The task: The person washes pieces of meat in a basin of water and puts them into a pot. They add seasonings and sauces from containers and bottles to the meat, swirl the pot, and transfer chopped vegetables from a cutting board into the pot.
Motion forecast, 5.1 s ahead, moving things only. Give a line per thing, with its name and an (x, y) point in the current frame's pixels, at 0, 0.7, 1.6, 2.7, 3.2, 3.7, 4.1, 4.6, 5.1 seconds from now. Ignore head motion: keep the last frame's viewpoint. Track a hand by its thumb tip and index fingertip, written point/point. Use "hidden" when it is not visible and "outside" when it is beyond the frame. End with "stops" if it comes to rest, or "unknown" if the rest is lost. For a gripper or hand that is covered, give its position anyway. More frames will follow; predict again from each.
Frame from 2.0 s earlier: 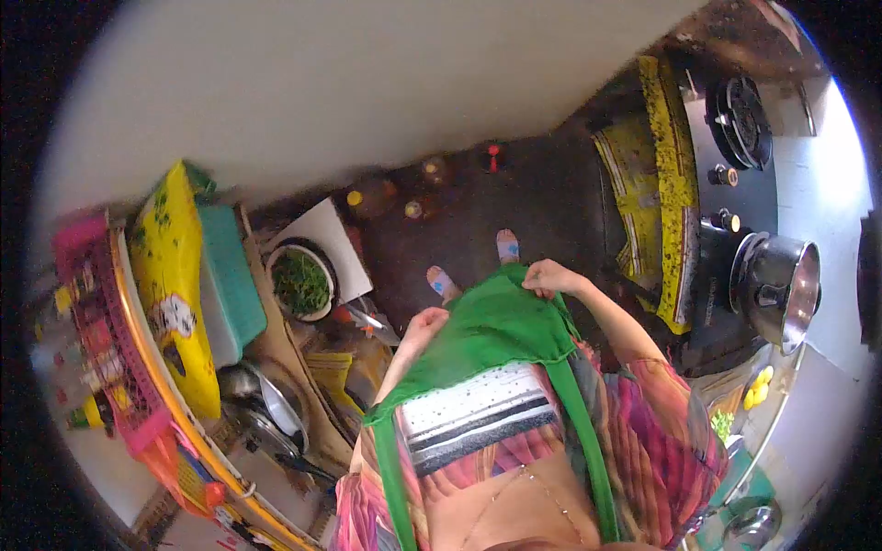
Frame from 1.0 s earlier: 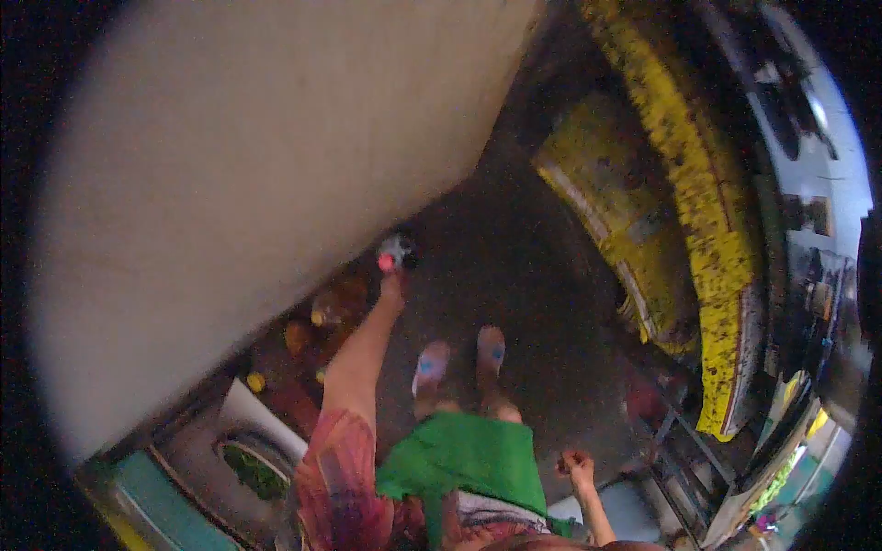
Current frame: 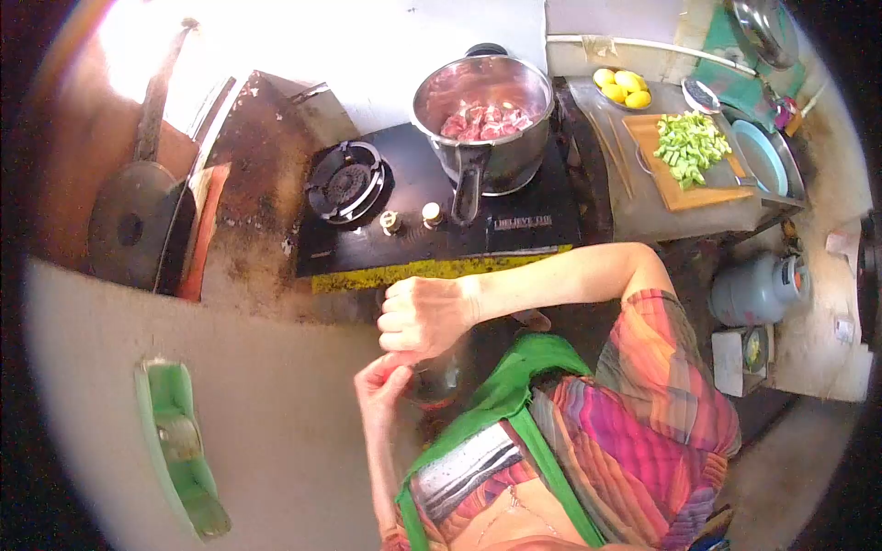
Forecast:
dark sauce bottle with red label: (433, 382) (433, 148) (419, 129) (393, 136) (403, 136) (418, 133) (406, 139) (400, 146) (399, 149)
red bottle cap: hidden (407, 81) (557, 34) (568, 49) (574, 50) (568, 47) stops
left hand: (407, 366)/(407, 370) (402, 116)/(402, 139) (434, 89)/(419, 112) (422, 95)/(399, 102) (426, 101)/(414, 118) (433, 99)/(421, 117) (430, 103)/(412, 120) (425, 109)/(408, 124) (426, 113)/(405, 124)
right hand: (394, 359)/(409, 338) (426, 85)/(428, 77) (558, 42)/(548, 35) (570, 60)/(562, 56) (575, 62)/(567, 57) (570, 59)/(563, 54) (574, 62)/(564, 56) stops

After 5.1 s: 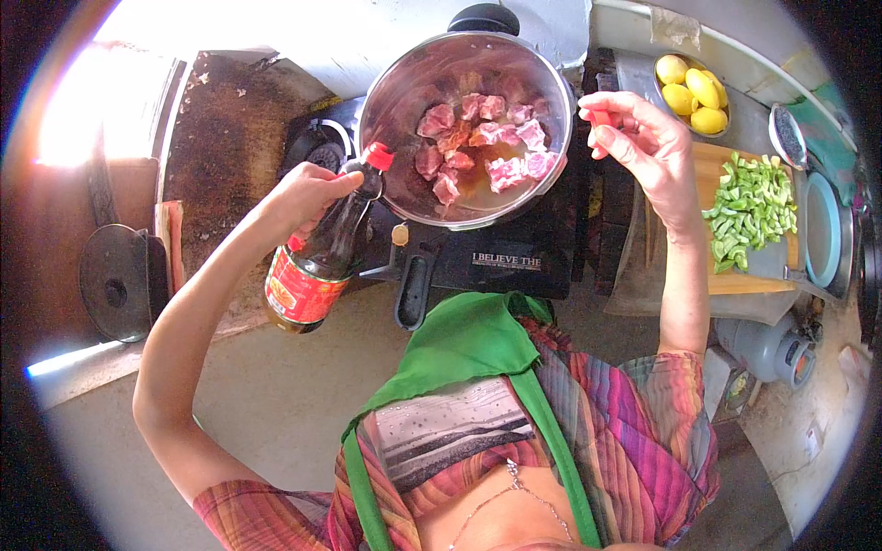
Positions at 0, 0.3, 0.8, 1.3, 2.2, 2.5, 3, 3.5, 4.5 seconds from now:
dark sauce bottle with red label: (320, 253) (319, 254) (317, 256) (347, 251) (355, 311) (362, 319) (382, 404) (428, 416) (433, 338)
red bottle cap: (599, 118) (597, 119) (592, 120) (592, 110) (493, 106) (392, 218) (403, 334) (446, 343) (408, 357)
left hand: (359, 175)/(330, 202) (357, 179)/(338, 206) (359, 180)/(322, 207) (351, 196)/(348, 222) (317, 308)/(327, 320) (318, 331)/(330, 337) (345, 433)/(349, 438) (399, 420)/(406, 423) (439, 370)/(442, 370)
right hand: (600, 129)/(588, 108) (597, 131)/(585, 108) (589, 135)/(577, 110) (588, 121)/(567, 93) (421, 173)/(398, 138) (329, 300)/(292, 286) (337, 430)/(317, 430) (384, 406)/(393, 395) (458, 348)/(462, 342)

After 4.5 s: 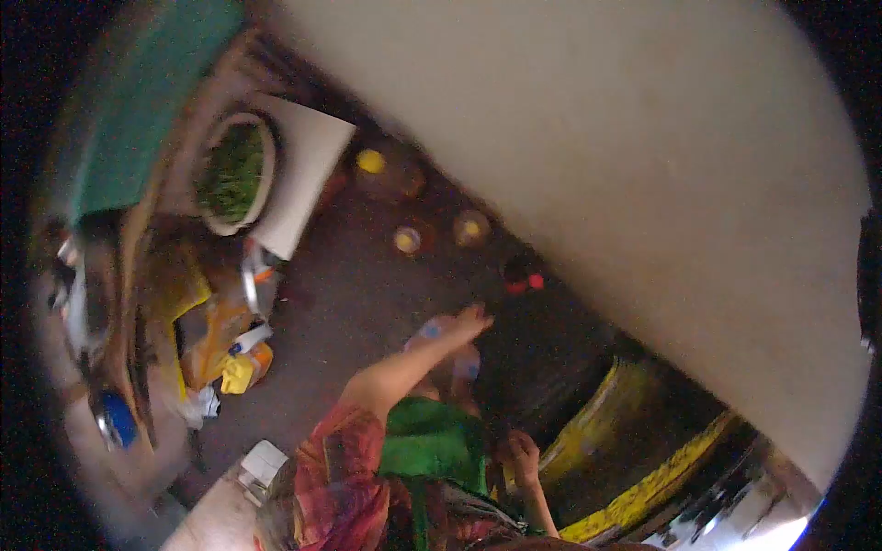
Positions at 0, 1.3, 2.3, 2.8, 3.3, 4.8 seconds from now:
left hand: (489, 320)/(481, 307) (213, 471)/(221, 474) unknown

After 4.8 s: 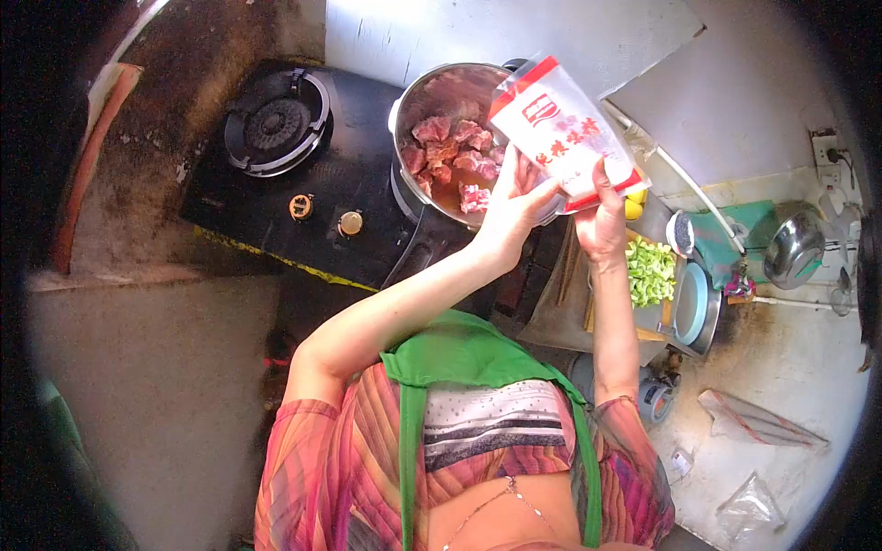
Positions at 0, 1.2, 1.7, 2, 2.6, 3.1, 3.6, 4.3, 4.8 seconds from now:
white and red seasoning packet: (562, 134) (612, 178) (591, 148) (593, 141) (605, 161) (600, 153) (603, 161) (606, 174) (371, 470)
left hand: (560, 183)/(518, 138) (606, 230)/(584, 177) (584, 192)/(572, 150) (580, 177)/(567, 134) (595, 201)/(558, 153) (582, 189)/(568, 142) (580, 187)/(566, 139) (606, 249)/(589, 174) (393, 517)/(388, 496)
right hand: (608, 161)/(592, 140) (645, 208)/(632, 189) (626, 176)/(611, 154) (626, 167)/(610, 145) (641, 192)/(621, 173) (633, 181)/(621, 162) unknown

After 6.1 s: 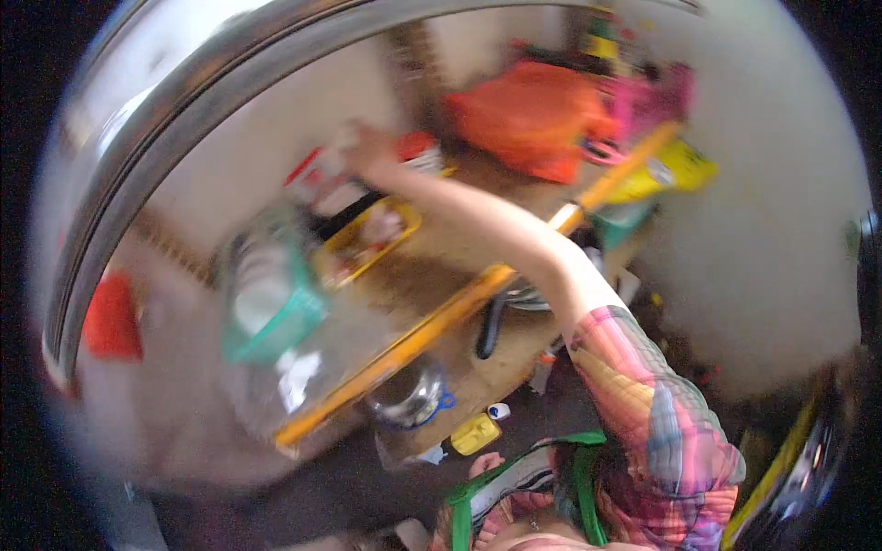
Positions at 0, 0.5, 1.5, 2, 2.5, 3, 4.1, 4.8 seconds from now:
left hand: (500, 448)/(499, 443) (621, 441)/(620, 437) unknown
right hand: (338, 167)/(344, 147) (736, 438)/(736, 433) unknown

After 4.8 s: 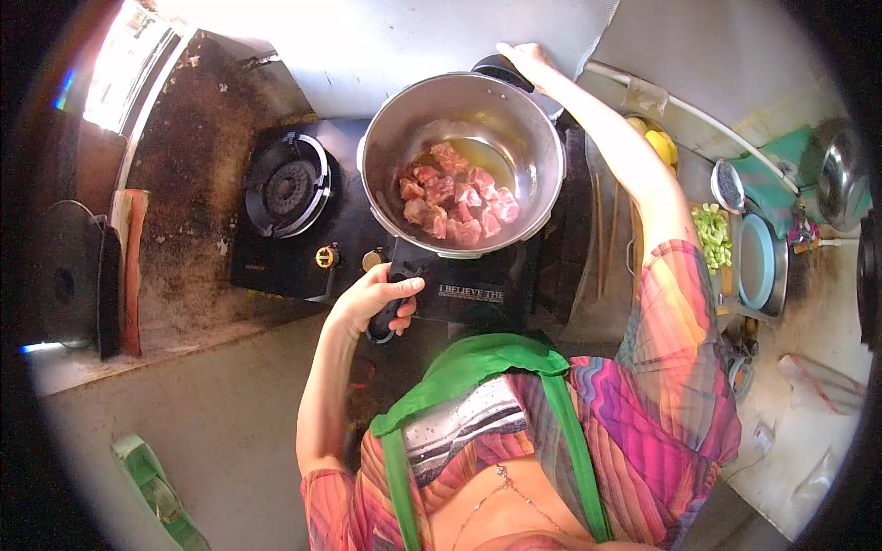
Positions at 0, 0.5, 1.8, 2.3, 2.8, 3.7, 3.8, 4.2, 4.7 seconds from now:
steel cleaver: hidden hidden (720, 294) (738, 304) (746, 301) (691, 317) (693, 316) (700, 318) (727, 315)
bunch of chopped green vegetables: (714, 237) (714, 237) (714, 237) (714, 237) (714, 237) (714, 237) (747, 288) (760, 298) (763, 295)
left hand: (423, 283)/(410, 290) (432, 286)/(422, 292) (452, 312)/(436, 303) (641, 318)/(638, 316) (663, 312)/(674, 271) (692, 288)/(692, 256) (691, 285)/(692, 257) (703, 290)/(705, 264) (721, 269)/(725, 242)
right hand: (496, 47)/(509, 67) (487, 44)/(500, 61) (724, 303)/(727, 296) (733, 302)/(734, 295) (733, 320)/(730, 323) (668, 327)/(664, 333) (670, 328)/(665, 334) (677, 331)/(674, 335) (696, 319)/(692, 322)

